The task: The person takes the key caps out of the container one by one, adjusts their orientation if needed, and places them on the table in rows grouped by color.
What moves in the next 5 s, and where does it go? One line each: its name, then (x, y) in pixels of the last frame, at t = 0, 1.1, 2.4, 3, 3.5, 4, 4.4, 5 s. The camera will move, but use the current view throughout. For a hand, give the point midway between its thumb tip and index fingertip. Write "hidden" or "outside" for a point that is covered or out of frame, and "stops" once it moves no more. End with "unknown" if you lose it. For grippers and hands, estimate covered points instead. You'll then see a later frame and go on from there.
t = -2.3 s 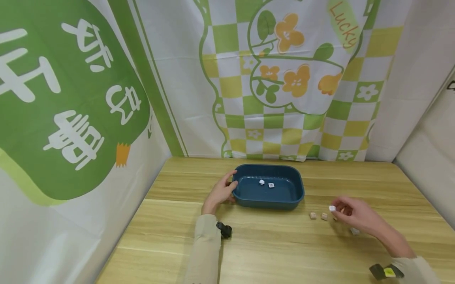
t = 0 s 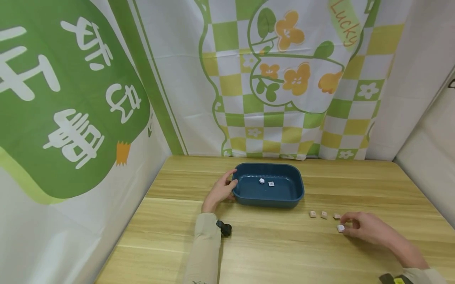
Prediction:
right hand: (330, 225) (304, 198) (273, 186) (264, 183) stops

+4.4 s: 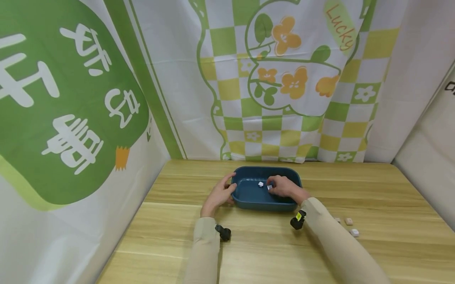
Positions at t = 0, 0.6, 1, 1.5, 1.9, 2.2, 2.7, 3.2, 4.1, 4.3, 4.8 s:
white key cap: (269, 188) (270, 186) (270, 184) (270, 182) (271, 182) (276, 182) (285, 186) (295, 191) (314, 204) (316, 209) (321, 214)
right hand: (260, 187) (261, 186) (262, 184) (260, 182) (263, 182) (267, 181) (275, 187) (285, 192) (304, 204) (307, 207) (311, 214)

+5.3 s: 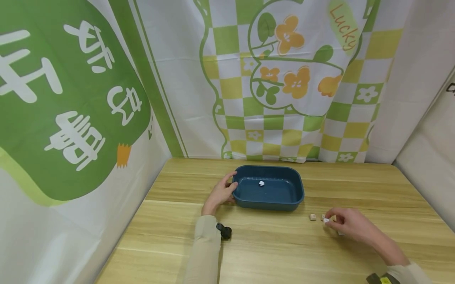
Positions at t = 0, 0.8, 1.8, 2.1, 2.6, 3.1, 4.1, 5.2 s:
white key cap: (326, 221) (327, 229) stops
right hand: (315, 219) (316, 226) (318, 224) (314, 218) (304, 209) (292, 198) (267, 187) (256, 181)

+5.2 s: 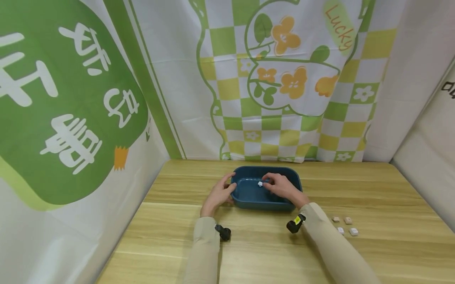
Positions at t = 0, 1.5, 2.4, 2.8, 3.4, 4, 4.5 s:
white key cap: (260, 184) (261, 184) (263, 182) (266, 181) (276, 183) (289, 187) (298, 194)
right hand: (255, 182) (252, 183) (253, 182) (256, 182) (265, 183) (277, 187) (287, 194)

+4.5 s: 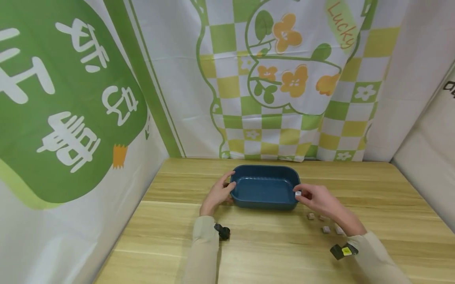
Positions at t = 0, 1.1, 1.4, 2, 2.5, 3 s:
white key cap: (298, 193) (311, 211) (313, 217) (313, 224) stops
right hand: (286, 194) (299, 212) (301, 218) (301, 226) (301, 226) (304, 221)

